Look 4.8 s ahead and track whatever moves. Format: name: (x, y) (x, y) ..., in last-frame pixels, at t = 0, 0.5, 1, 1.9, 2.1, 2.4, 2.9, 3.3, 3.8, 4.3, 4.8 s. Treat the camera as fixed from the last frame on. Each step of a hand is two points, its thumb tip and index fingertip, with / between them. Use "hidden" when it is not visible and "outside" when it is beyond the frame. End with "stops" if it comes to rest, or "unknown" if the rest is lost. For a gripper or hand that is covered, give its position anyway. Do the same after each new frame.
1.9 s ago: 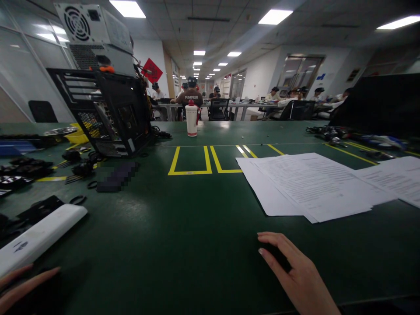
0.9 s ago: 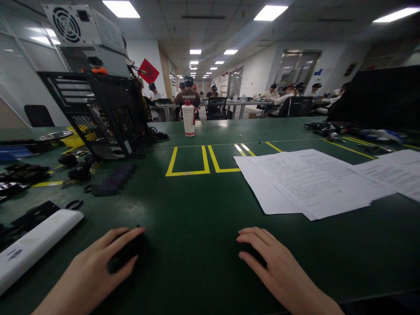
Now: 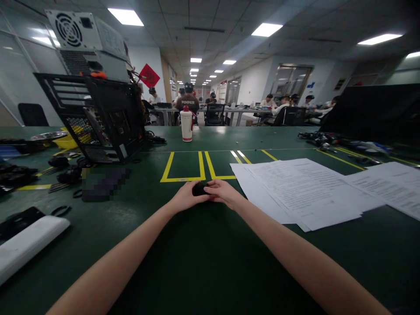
black computer mouse: (200, 189) (208, 191) stops
left hand: (208, 198)/(204, 182) (214, 201)/(214, 179) stops
right hand: (205, 188)/(206, 185) (216, 190)/(214, 183) (214, 193)/(211, 184) (213, 191)/(211, 184) (213, 197)/(211, 185) (213, 193)/(212, 185) (213, 193)/(212, 186) (213, 196)/(211, 185) (213, 193)/(211, 185) stops

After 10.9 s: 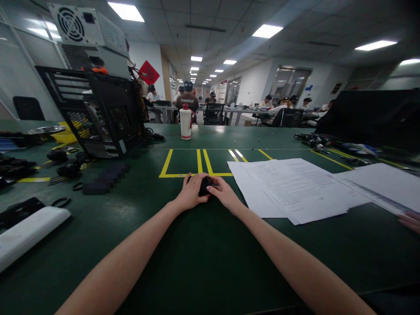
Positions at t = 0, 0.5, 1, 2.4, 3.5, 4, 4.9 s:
left hand: (208, 195)/(210, 177) (208, 196)/(210, 177) (207, 196)/(210, 177) (208, 196)/(210, 177) (204, 202)/(207, 181) stops
right hand: (210, 188)/(208, 179) (210, 188)/(209, 181) (209, 190)/(209, 181) (209, 187)/(209, 180) (207, 194)/(205, 184) stops

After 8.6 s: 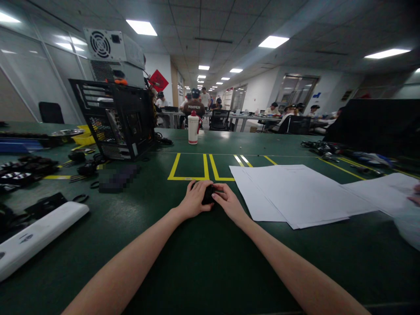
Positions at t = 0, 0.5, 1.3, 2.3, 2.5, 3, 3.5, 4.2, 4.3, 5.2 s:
left hand: (211, 205)/(214, 184) (211, 205)/(214, 184) (210, 205)/(214, 185) (210, 204)/(214, 185) (210, 204)/(214, 185) (210, 204)/(214, 184) (210, 204)/(214, 185) (210, 204)/(214, 184) (211, 204)/(214, 184) (214, 195)/(211, 180)

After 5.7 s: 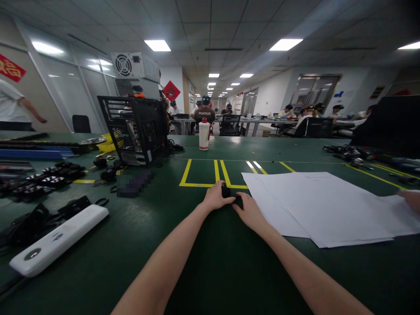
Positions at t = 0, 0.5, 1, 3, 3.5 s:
black computer mouse: (226, 192) (244, 205) (231, 209) hidden hidden
left hand: (235, 198)/(226, 183) (243, 218)/(249, 198) (240, 220)/(241, 206) unknown
right hand: (236, 204)/(236, 193) (244, 213)/(241, 189) (239, 201)/(237, 192) (226, 223)/(220, 219) (226, 224)/(220, 218)

